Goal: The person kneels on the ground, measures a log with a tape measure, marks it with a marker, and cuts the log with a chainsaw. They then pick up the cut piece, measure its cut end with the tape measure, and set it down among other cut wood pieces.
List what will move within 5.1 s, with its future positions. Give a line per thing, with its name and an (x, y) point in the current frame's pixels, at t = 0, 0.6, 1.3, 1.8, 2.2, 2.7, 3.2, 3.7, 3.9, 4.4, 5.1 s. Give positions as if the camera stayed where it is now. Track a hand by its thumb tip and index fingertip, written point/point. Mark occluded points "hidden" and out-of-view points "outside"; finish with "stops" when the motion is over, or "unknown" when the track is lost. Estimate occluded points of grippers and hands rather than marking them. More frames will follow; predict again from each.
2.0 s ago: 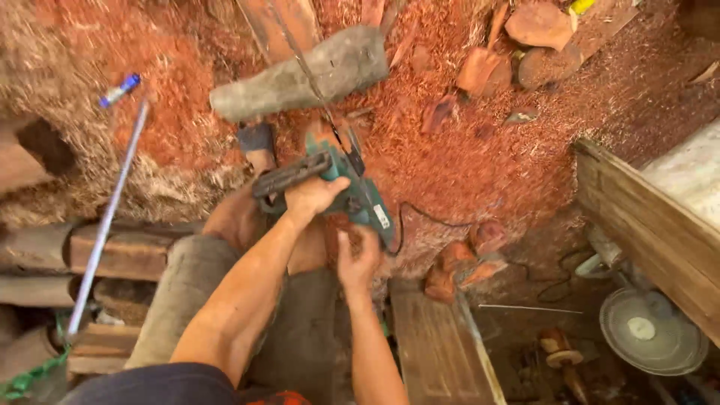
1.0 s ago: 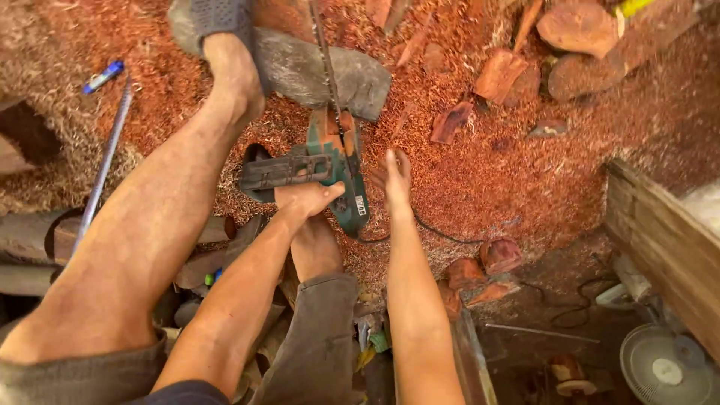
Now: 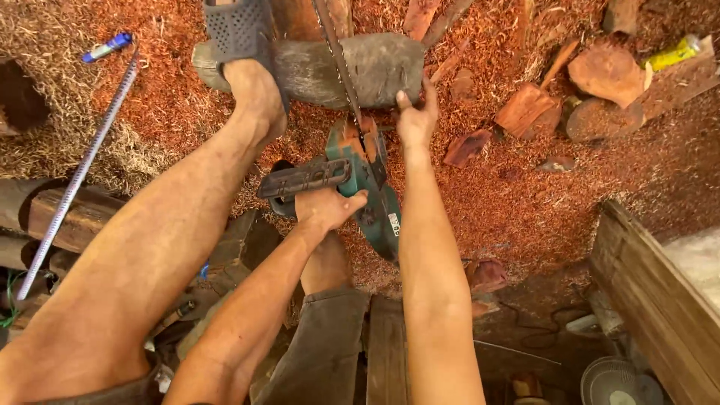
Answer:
teal electric chainsaw: (360, 171) (352, 160) (353, 159) (350, 158) (347, 161) (345, 158) (350, 156) (350, 157) (349, 155) stops
left hand: (365, 196)/(340, 176) (354, 196)/(339, 192) (300, 171)/(329, 165) (353, 176)/(349, 179) (352, 188)/(333, 181) (351, 187)/(333, 183) (353, 185)/(340, 183) (354, 182)/(336, 182) (354, 184)/(337, 182) (353, 180)/(334, 178) (350, 179)/(332, 172)
right hand: (399, 93)/(423, 75) (402, 84)/(438, 62) (404, 77)/(433, 52) (392, 145)/(407, 131) (365, 236)/(373, 215) (336, 226)/(347, 215) stops

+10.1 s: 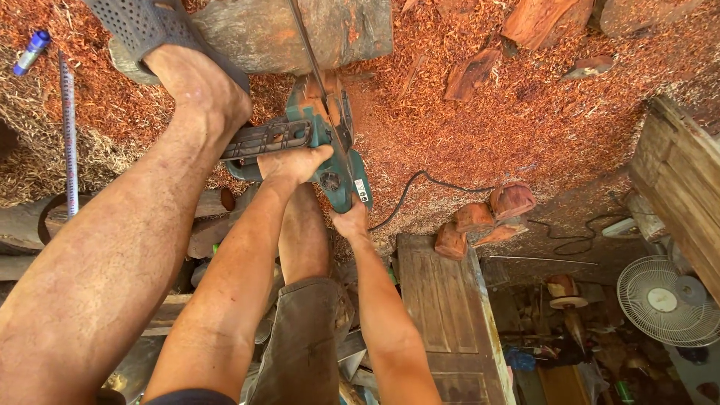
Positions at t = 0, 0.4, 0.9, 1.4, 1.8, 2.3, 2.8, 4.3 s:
teal electric chainsaw: (322, 125) (321, 128) (321, 124) (319, 123) (318, 122) (321, 121) (334, 142) (465, 99)
short grey-barked log piece: hidden hidden hidden hidden hidden hidden (361, 32) (630, 120)
left hand: (329, 151)/(309, 148) (331, 149)/(314, 142) (328, 147)/(301, 140) (326, 147)/(301, 141) (328, 147)/(301, 145) (328, 144)/(301, 145) (344, 172)/(313, 146) (471, 115)/(435, 101)
right hand: (331, 210)/(342, 196) (333, 206)/(342, 192) (329, 207)/(339, 196) (328, 208)/(339, 197) (330, 206)/(341, 194) (327, 207)/(340, 194) (347, 212)/(358, 196) (696, 159)/(612, 94)

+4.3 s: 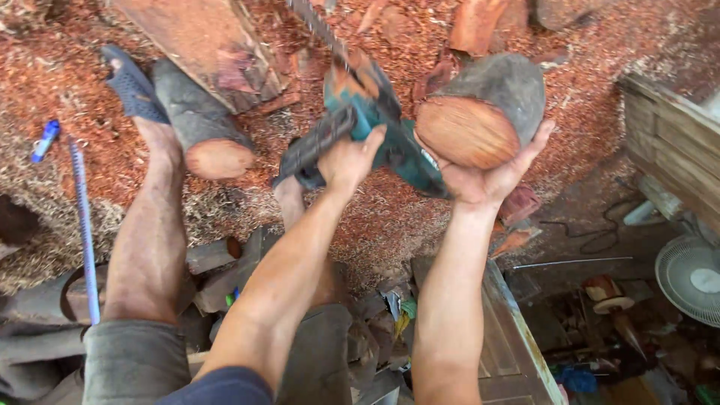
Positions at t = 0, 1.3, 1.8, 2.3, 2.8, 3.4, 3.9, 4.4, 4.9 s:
teal electric chainsaw: (366, 118) (276, 160) stops
long grey-barked log: (200, 118) (259, 150) (160, 159) (148, 140) (165, 178) (173, 116) (229, 115) (218, 120) (227, 117)
short grey-barked log piece: (481, 113) (291, 88) (270, 8) stops
white measuring tape strip: (85, 228) (85, 228) (85, 228) (85, 228) (85, 228) (85, 228) (85, 228) (98, 225) (103, 237)
left hand: (383, 130)/(355, 123) (267, 138)/(235, 143) (127, 156)/(149, 126) (104, 172)/(89, 102) (84, 177)/(112, 140) (179, 169)/(132, 100) (67, 157)/(47, 160) (100, 216)/(104, 208) (117, 222)/(113, 217)
right hand: (556, 135)/(485, 90) (278, 116)/(295, 51) (218, 184)/(210, 152) (182, 175)/(175, 111) (173, 180)/(138, 164) (208, 157)/(193, 85) (219, 137)/(207, 92) (222, 127)/(204, 111) (231, 100)/(208, 110)

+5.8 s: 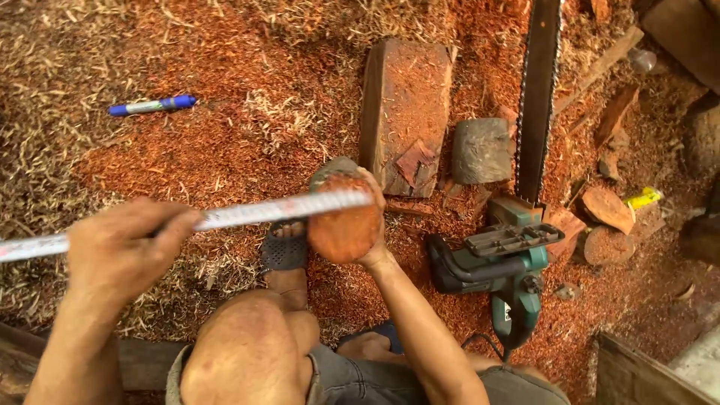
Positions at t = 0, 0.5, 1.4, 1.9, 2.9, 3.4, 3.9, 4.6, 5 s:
long grey-barked log: (342, 211) (304, 194) (329, 191) (350, 185) (393, 134) (372, 148) (369, 171) (347, 166) (325, 170)
white measuring tape strip: (180, 223) (91, 150) (91, 150) (91, 150) (91, 150) (91, 150) (91, 150) (175, 201) (163, 238)
left hand: (192, 213)/(185, 204) (234, 176)/(237, 142) (288, 177)/(288, 152) (306, 162)/(310, 150) (360, 173)/(342, 102) (352, 180)/(337, 114) (287, 172)/(287, 136) (201, 193)/(184, 214) (241, 214)/(220, 222)
right hand: (316, 246)/(358, 176) (302, 217)/(348, 167) (367, 177)/(323, 176) (388, 180)/(371, 182) (403, 135)/(443, 97) (398, 161)/(424, 116) (332, 203)/(398, 169) (336, 206)/(371, 146) (297, 199)/(368, 167)

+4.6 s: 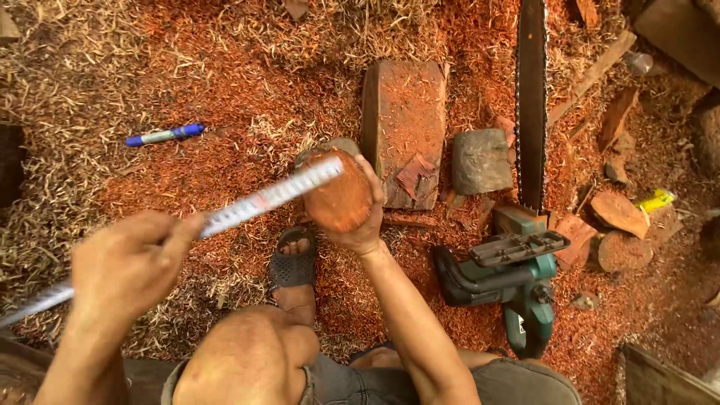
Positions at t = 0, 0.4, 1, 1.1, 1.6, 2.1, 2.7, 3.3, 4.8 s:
long grey-barked log: (336, 188) (316, 193) (313, 195) (313, 195) (349, 158) (366, 173) (340, 198) (362, 179) (308, 175)
white measuring tape strip: (180, 234) (166, 269) (130, 278) (128, 280) (73, 203) (166, 193) (191, 198) (164, 169) (28, 190)
left hand: (203, 225)/(189, 245) (242, 241)/(223, 250) (240, 235)/(226, 250) (239, 235)/(226, 248) (157, 166)/(129, 198) (246, 189)/(229, 184) (252, 207)/(233, 200) (196, 170)/(187, 167) (217, 169)/(276, 148)
right hand: (329, 225)/(356, 167) (293, 223)/(353, 187) (297, 224)/(349, 196) (296, 225)/(348, 197) (353, 195)/(387, 130) (366, 213)/(392, 155) (333, 235)/(357, 175) (354, 219)/(391, 160) (329, 257)/(356, 178)

